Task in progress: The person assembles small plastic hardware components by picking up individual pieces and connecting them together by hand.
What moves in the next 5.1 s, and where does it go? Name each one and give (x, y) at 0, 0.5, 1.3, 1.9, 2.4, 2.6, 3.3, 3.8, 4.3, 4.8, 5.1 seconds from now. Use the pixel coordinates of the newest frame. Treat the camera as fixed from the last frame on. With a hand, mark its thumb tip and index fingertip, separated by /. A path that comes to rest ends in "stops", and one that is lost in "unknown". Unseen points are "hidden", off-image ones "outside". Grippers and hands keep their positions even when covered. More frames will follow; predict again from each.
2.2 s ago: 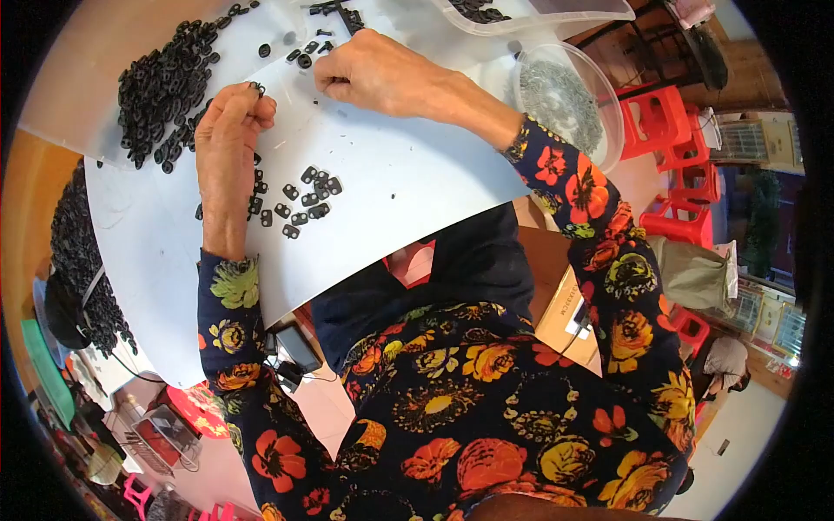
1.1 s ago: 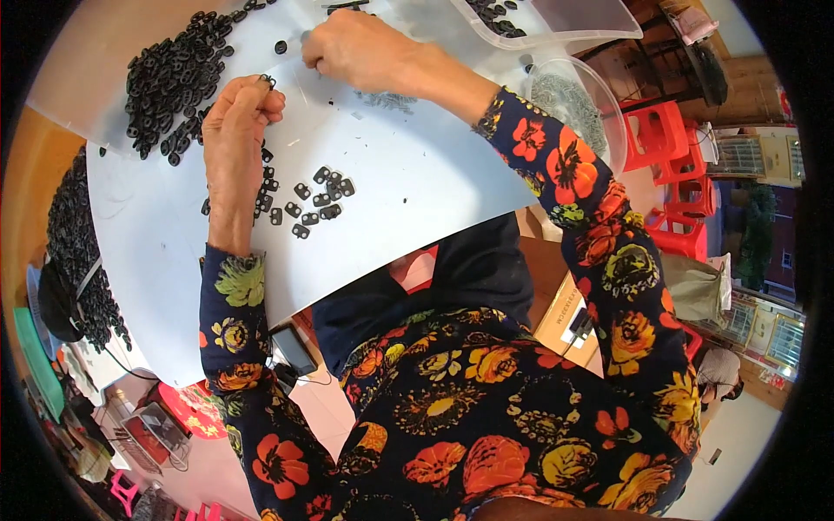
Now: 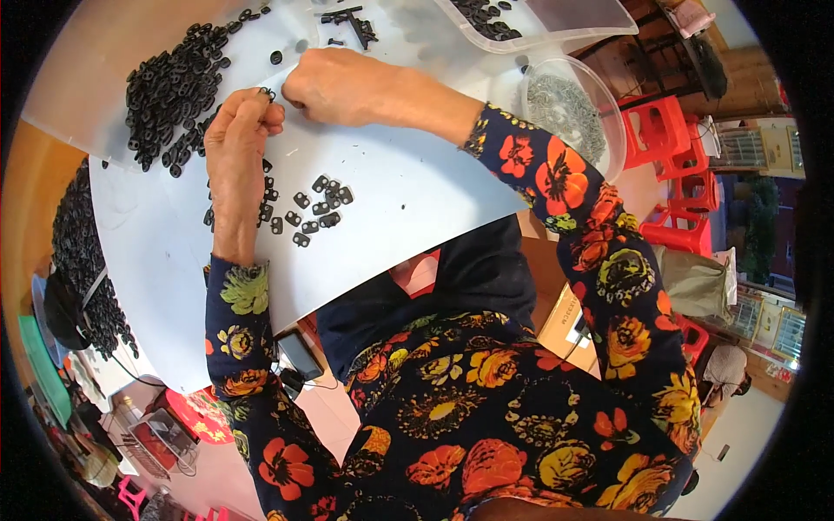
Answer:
small black plastic cord-lock insert: (267, 94) (281, 96) (309, 101) (315, 101) (317, 102) (316, 103) (313, 105) (307, 96) (320, 69) hidden hidden
black oval cord-lock housing: hidden hidden hidden hidden hidden hidden hidden hidden (264, 130) (264, 130) (291, 110)
left hand: (260, 98)/(272, 95) (270, 98)/(283, 97) (299, 108)/(312, 107) (304, 105)/(316, 107) (312, 111)/(324, 111) (309, 108)/(323, 111) (310, 108)/(323, 114) (298, 101)/(320, 102) (233, 103)/(237, 95) (273, 123)/(277, 101) (287, 121)/(287, 104)
right hand: (312, 103)/(316, 99) (322, 110)/(317, 103) (323, 94)/(309, 76) (321, 88)/(316, 86) (320, 95)/(329, 100) (322, 81)/(326, 91) (315, 92)/(320, 102) (315, 93)/(319, 99) (332, 69)/(324, 70) (321, 77)/(313, 74) (326, 72)/(319, 71)

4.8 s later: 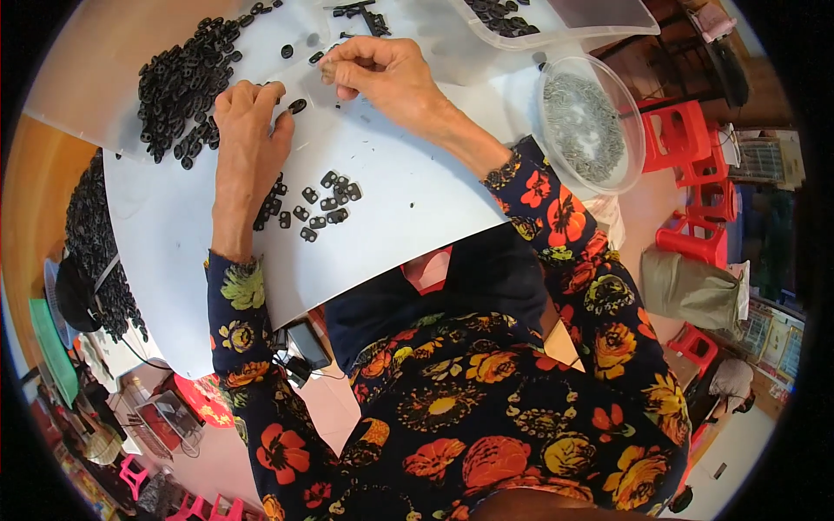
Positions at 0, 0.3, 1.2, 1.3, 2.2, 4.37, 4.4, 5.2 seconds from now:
black oval cord-lock housing: (297, 106) (299, 104) (298, 95) (309, 100) stops
left hand: (282, 117)/(285, 96) (296, 115)/(296, 99) (298, 104)/(319, 99) (298, 107)/(322, 99) (314, 100)/(318, 83) (298, 93)/(315, 105) stops
right hand: (327, 72)/(320, 70) (332, 67)/(326, 67) (315, 92)/(307, 88) (319, 89)/(312, 88) (323, 80)/(316, 81) (325, 96)/(313, 79) (325, 96)/(314, 79) (315, 118)/(310, 85)

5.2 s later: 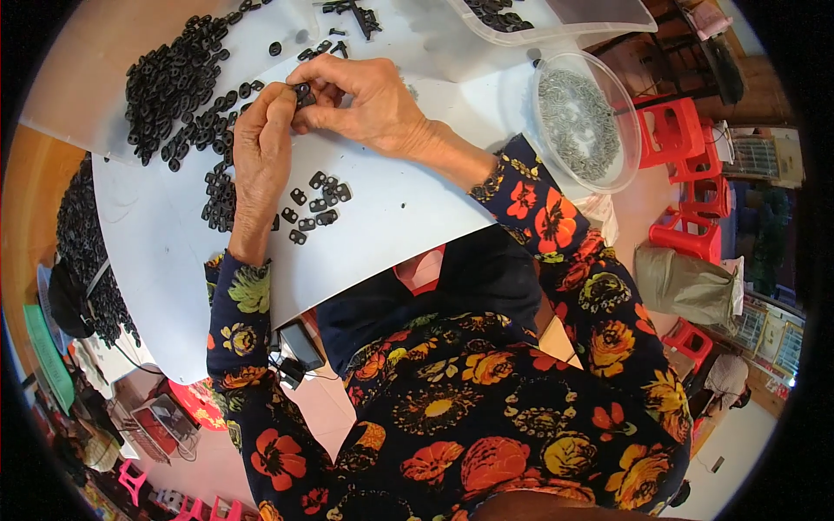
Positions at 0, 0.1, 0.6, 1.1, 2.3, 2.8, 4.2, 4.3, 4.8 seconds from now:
left hand: (284, 93)/(304, 102) (287, 94)/(303, 106) (291, 94)/(297, 117) (285, 92)/(297, 103) (287, 91)/(297, 110) (284, 94)/(298, 113) (285, 92)/(293, 115) (288, 92)/(297, 117) (214, 88)/(240, 112)
right hand: (305, 116)/(299, 82) (306, 118)/(301, 85) (306, 124)/(303, 91) (308, 105)/(292, 82) (310, 112)/(298, 88) (304, 120)/(298, 88) (304, 117)/(308, 94) (305, 117)/(311, 95) outside

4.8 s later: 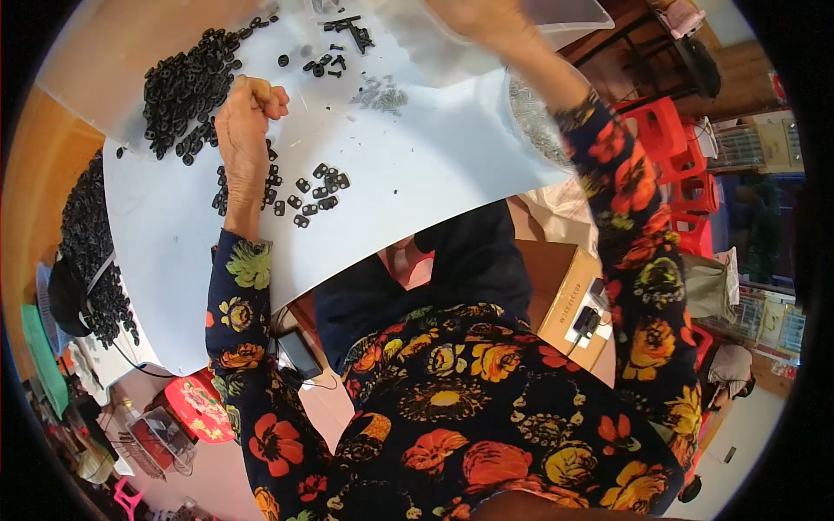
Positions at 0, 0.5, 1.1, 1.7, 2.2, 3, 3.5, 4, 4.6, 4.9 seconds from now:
small black plastic cord-lock insert: hidden hidden hidden hidden hidden (315, 90) (302, 83) (263, 77) (264, 80) (308, 90)
rounded black plastic piece: (283, 60) (283, 60) (295, 64) (298, 83) (298, 83) hidden hidden hidden hidden hidden
left hand: (244, 82)/(264, 107) (219, 78)/(248, 86) (234, 79)/(261, 90) (247, 78)/(270, 90) (262, 77)/(286, 94) (294, 85)/(303, 89) (295, 85)/(305, 82) (253, 77)/(264, 76) (255, 79)/(262, 78) (296, 89)/(306, 86)
right hand: outside (346, 64)/(341, 62) (317, 64)/(305, 59) (359, 62)/(360, 63) (343, 89)/(337, 81) (324, 84)/(325, 85) (313, 79)/(315, 83) (308, 98)/(312, 98) (321, 122)/(317, 120) (335, 95)/(327, 88)

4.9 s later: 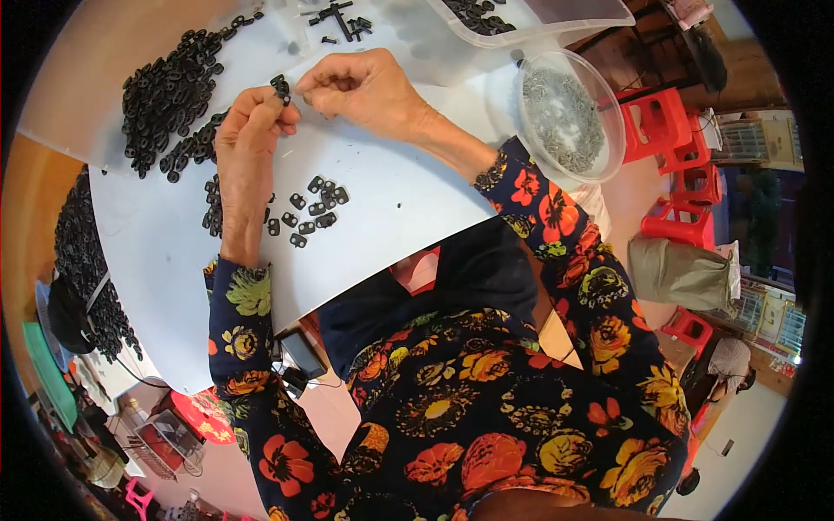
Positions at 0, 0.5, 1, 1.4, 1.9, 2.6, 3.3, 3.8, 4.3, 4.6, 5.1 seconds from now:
small black plastic cord-lock insert: (284, 99) (308, 106) (308, 106) (307, 103) (314, 105) (298, 103) (302, 87) (305, 88) (309, 89) (311, 89) (304, 113)
left hand: (271, 100)/(282, 94) (295, 106)/(304, 105) (295, 106)/(304, 106) (299, 105)/(306, 104) (306, 107)/(309, 103) (298, 103)/(307, 103) (284, 100)/(287, 85) (298, 94)/(301, 85) (303, 115)/(308, 97) (293, 109)/(295, 95) (277, 97)/(288, 87)
right hand: (314, 102)/(305, 95) (318, 93)/(305, 79) (313, 94)/(305, 81) (314, 93)/(304, 86) (312, 94)/(317, 102) (308, 98)/(317, 105) (318, 95)/(315, 90) (327, 79)/(326, 76) (322, 83)/(319, 79) (318, 90)/(312, 82) (316, 110)/(308, 95)

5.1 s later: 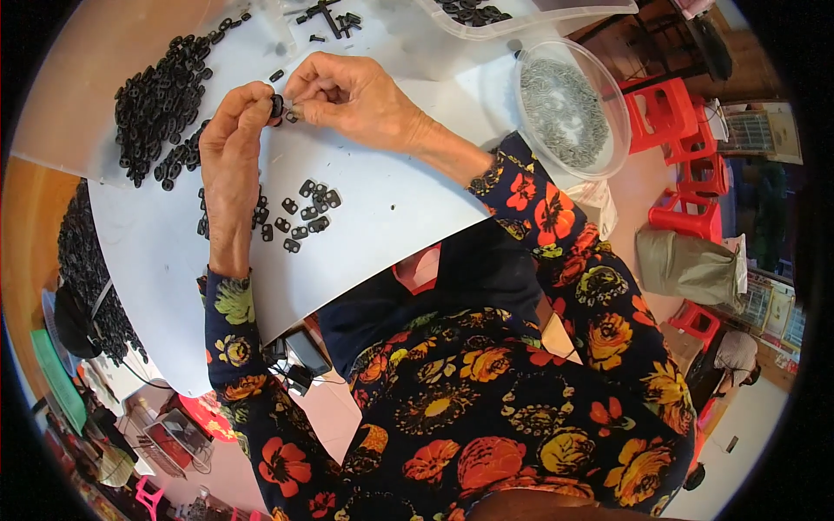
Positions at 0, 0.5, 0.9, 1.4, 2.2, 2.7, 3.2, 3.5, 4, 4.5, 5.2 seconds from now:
black oval cord-lock housing: (276, 106) (286, 108) (282, 102) (284, 103) (291, 109) (294, 107) (300, 114) (297, 111) hidden hidden hidden
left hand: (263, 101)/(274, 90) (274, 99)/(281, 88) (268, 99)/(291, 112) (271, 105)/(286, 119) (279, 105)/(290, 127) (279, 103)/(287, 126) (285, 108)/(295, 134) (283, 102)/(292, 130) (233, 107)/(255, 136) (172, 110)/(206, 120) (188, 108)/(216, 116)
right hand: (304, 112)/(295, 97) (300, 119)/(292, 97) (300, 104)/(289, 85) (296, 112)/(291, 93) (296, 134)/(292, 108) (299, 127)/(308, 104) (300, 132)/(313, 108) (297, 131)/(305, 111) outside (305, 78)/(292, 75) (283, 70)/(268, 69)

